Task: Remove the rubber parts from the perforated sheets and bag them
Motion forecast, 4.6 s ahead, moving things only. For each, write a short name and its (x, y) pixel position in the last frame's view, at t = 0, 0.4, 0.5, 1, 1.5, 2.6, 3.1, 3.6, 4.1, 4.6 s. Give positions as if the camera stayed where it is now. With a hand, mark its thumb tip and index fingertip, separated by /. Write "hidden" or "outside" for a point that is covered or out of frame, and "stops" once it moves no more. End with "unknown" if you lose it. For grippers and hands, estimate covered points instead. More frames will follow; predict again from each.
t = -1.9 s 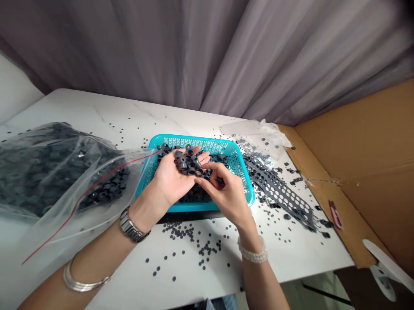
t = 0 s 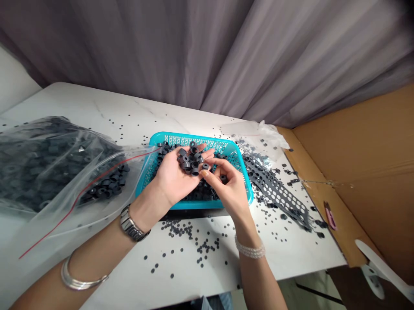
left hand: (191, 149)/(201, 141) (192, 150)/(203, 143) (192, 151)/(203, 145) (191, 150)/(202, 144) (189, 148)/(198, 141) (195, 149)/(204, 142) (195, 148)/(204, 141) (201, 152)/(210, 146) stops
right hand: (204, 170)/(206, 165) (225, 161)/(219, 163) (230, 161)/(223, 164) (223, 162)/(220, 177) (207, 168)/(204, 169) (212, 164)/(209, 160) (216, 163)/(215, 163) (221, 161)/(217, 157) (221, 161)/(219, 164) (237, 160)/(226, 164)

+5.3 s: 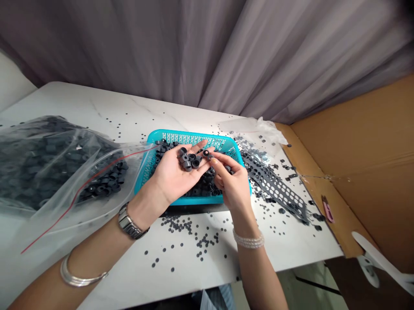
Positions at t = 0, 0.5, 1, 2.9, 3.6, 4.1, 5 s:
handful of black rubber parts: (190, 159) (190, 160) (189, 160) hidden (185, 158) (179, 156) (193, 166)
right hand: (214, 159)/(210, 153) (212, 160)/(212, 155) (224, 158)/(219, 160) (201, 148)/(196, 139) (201, 154)/(197, 150) (199, 156)/(196, 147) (217, 145)/(212, 139)

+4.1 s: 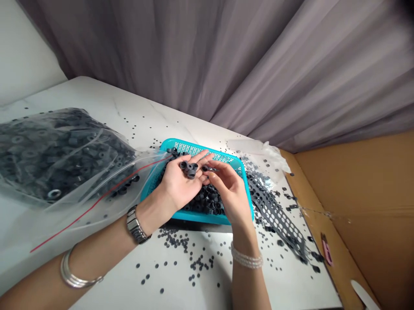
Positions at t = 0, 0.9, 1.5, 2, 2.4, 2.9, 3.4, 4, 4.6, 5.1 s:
handful of black rubber parts: (190, 169) (203, 182) (204, 183) (203, 183) (205, 186) (199, 173) (200, 174) (202, 178) (201, 178) (195, 172)
left hand: (193, 155)/(207, 149) (217, 169)/(221, 165) (218, 173)/(219, 173) (216, 167)/(216, 167) (214, 167)/(219, 167) (200, 159)/(212, 155) (207, 161)/(216, 156) (211, 166)/(214, 156) (206, 159)/(215, 158) (199, 157)/(208, 152)
right hand: (211, 173)/(209, 164) (230, 166)/(225, 158) (231, 167)/(229, 152) (237, 165)/(227, 160) (224, 169)/(220, 166) (214, 173)/(213, 172) (225, 169)/(220, 169) (240, 169)/(231, 172) (238, 168)/(230, 172) (213, 173)/(215, 167)

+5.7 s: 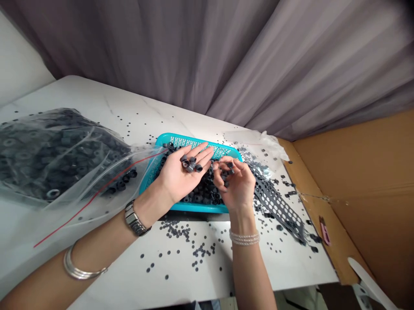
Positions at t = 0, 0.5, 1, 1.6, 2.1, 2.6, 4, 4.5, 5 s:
handful of black rubber parts: (190, 164) (189, 163) (191, 165) (194, 164) (193, 163) (196, 164) (183, 184) hidden hidden
left hand: (193, 147)/(204, 142) (192, 147)/(206, 144) (194, 148)/(207, 143) (201, 152)/(209, 144) (198, 151)/(206, 144) (203, 156)/(206, 145) unknown
right hand: (232, 157)/(222, 162) (212, 163)/(208, 165) (212, 158)/(211, 170) (210, 164)/(207, 165) (206, 162)/(207, 168) (205, 165)/(204, 167) (164, 168)/(168, 177) unknown

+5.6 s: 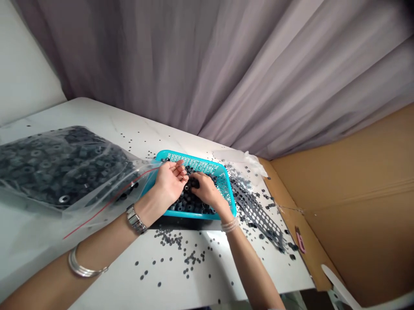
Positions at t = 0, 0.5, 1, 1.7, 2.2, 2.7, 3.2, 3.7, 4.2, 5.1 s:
handful of black rubber parts: (194, 183) (205, 167) (188, 176) (192, 180) (193, 183) (191, 183) (194, 185) (195, 185) (195, 184) (184, 176)
left hand: (180, 165)/(181, 160) (185, 166)/(189, 164) (187, 168)/(190, 165) (190, 169)/(197, 164) (194, 172)/(201, 170) (191, 171)/(197, 168) (196, 174)/(203, 171) (196, 175)/(203, 170) (196, 175)/(204, 170) (182, 166)/(192, 159)
right hand: (194, 188)/(188, 177) (201, 168)/(199, 163) (191, 177)/(187, 161) (207, 175)/(208, 165) (215, 177)/(212, 171) (214, 180)/(209, 170) (220, 178)/(215, 174) (214, 178)/(211, 179) (212, 178)/(210, 177) (199, 181)/(201, 175)

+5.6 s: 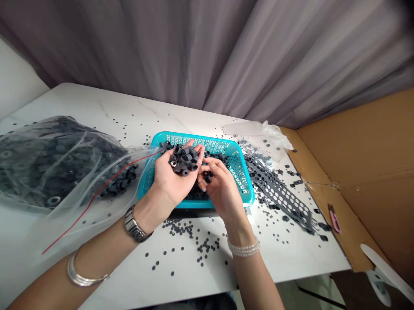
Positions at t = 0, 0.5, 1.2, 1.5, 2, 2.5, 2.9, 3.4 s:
handful of black rubber parts: (184, 160) (187, 163) (195, 167) (196, 167) (195, 167) (199, 173) (204, 183) (205, 184)
left hand: (180, 148)/(190, 138) (184, 151)/(196, 142) (193, 155)/(199, 146) (196, 154)/(201, 146) (195, 154)/(202, 146) (206, 157)/(208, 158) (219, 169)/(215, 167) (221, 171)/(220, 169)
right hand: (210, 163)/(207, 161) (204, 167)/(199, 165) (220, 161)/(217, 160) (226, 163)/(225, 165) (227, 164)/(225, 165) (223, 162)/(220, 160) (222, 161)/(219, 162) (238, 160)/(231, 158)

